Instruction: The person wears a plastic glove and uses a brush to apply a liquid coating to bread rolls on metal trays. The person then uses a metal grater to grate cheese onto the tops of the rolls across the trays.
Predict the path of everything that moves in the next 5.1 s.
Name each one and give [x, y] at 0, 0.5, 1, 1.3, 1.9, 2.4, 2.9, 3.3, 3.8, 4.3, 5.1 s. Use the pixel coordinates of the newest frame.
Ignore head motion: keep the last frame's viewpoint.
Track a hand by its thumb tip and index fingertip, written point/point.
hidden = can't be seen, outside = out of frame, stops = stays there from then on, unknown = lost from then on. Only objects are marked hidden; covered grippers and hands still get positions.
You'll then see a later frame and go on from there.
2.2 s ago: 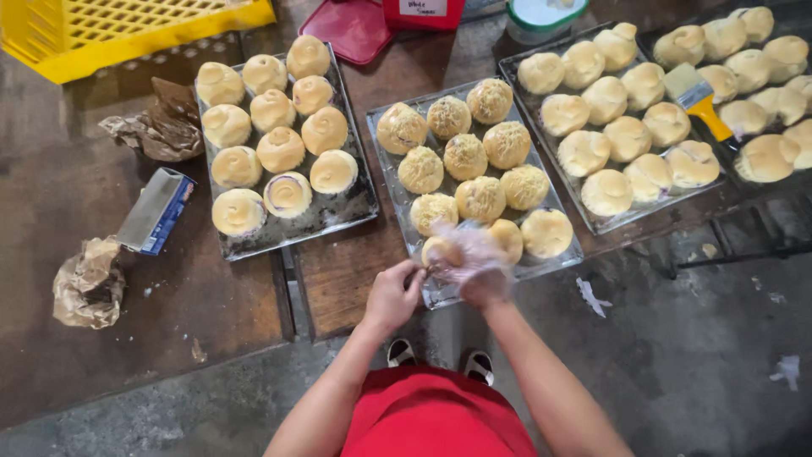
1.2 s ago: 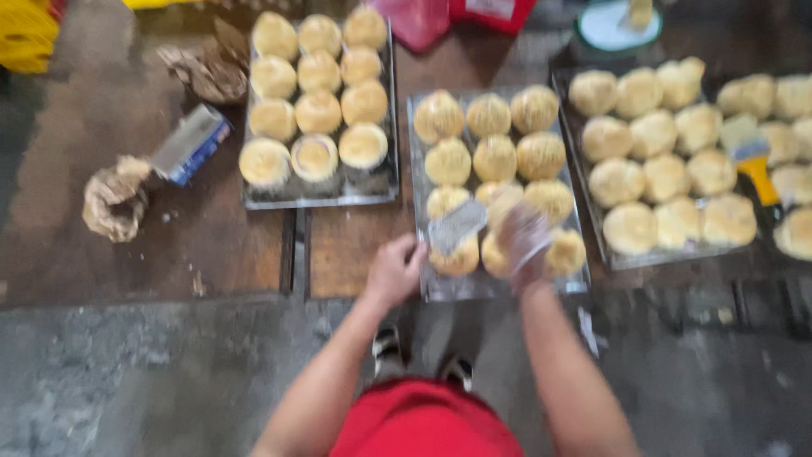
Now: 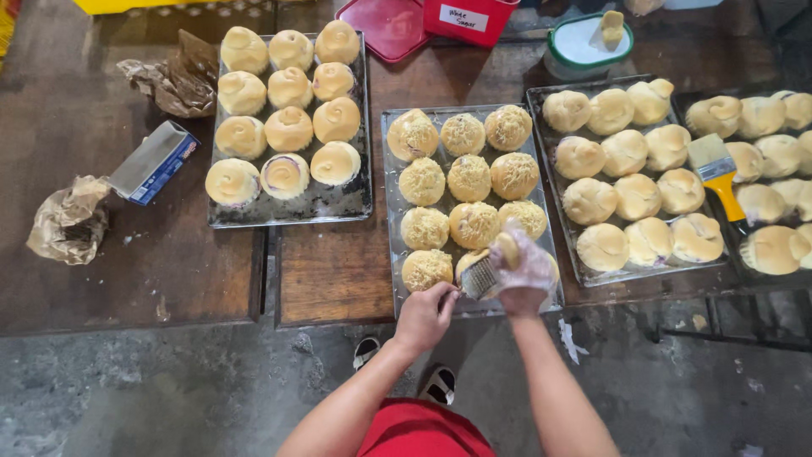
small metal hand grater: [480, 277] [479, 275] [487, 246] [487, 256] [501, 260] [502, 264] [498, 262] [502, 241] [485, 262] [495, 232] [536, 274]
block of cheese: [506, 249] [508, 245] [539, 235] [524, 256] [498, 265] [491, 272] [521, 259] [574, 244] [524, 263] [590, 251] [555, 264]
left hand: [455, 293]/[455, 292] [454, 294]/[456, 291] [453, 276]/[451, 277] [458, 280]/[457, 278] [466, 285]/[465, 284] [465, 288]/[466, 284] [469, 283]/[468, 282] [463, 269]/[463, 265] [461, 282]/[460, 280] [458, 259]/[458, 257] [519, 286]/[518, 286]
right hand: [488, 259]/[503, 241] [493, 248]/[515, 230] [528, 241]/[538, 232] [508, 256]/[523, 242] [488, 269]/[501, 252] [488, 269]/[502, 250] [507, 261]/[529, 247] [595, 243]/[590, 236] [503, 266]/[517, 251] [621, 252]/[602, 231] [542, 259]/[562, 252]

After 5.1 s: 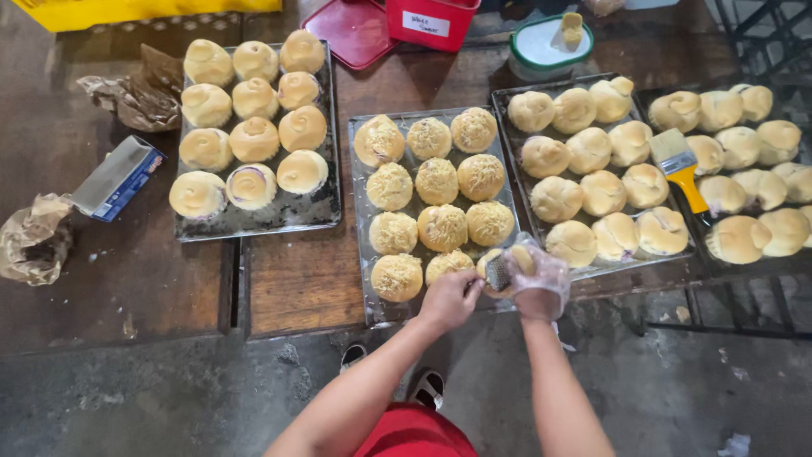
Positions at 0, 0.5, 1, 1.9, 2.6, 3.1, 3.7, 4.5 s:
small metal hand grater: [499, 272] [498, 269] [497, 266] [497, 265] [498, 264] [499, 278] [502, 243] [510, 250]
block of cheese: [519, 260] [518, 249] [519, 242] [508, 252] [510, 254] [514, 267] [552, 230] [587, 237]
left hand: [482, 284]/[482, 284] [481, 284]/[483, 282] [478, 282]/[479, 280] [479, 274]/[478, 272] [480, 274]/[480, 273] [480, 286]/[479, 283] [470, 272]/[468, 269] [474, 274]/[472, 275]
right hand: [506, 256]/[525, 248] [504, 246]/[525, 241] [506, 242]/[527, 234] [512, 250]/[530, 238] [496, 257]/[514, 239] [497, 264]/[512, 246] [541, 234]/[550, 226] [594, 233]/[599, 223]

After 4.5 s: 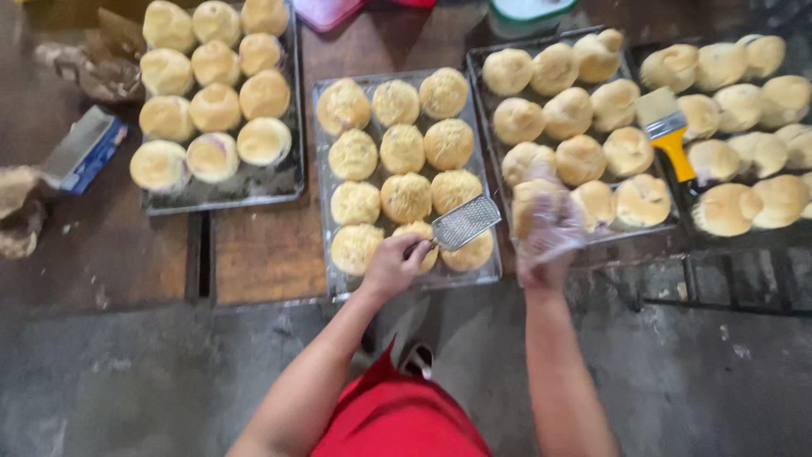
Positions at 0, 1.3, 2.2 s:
small metal hand grater: [466, 222] [554, 74] outside
block of cheese: [533, 207] [633, 153] outside
left hand: [428, 247]/[428, 248] [522, 111]/[529, 110] outside
right hand: [537, 203]/[547, 192] [663, 134]/[642, 132] outside

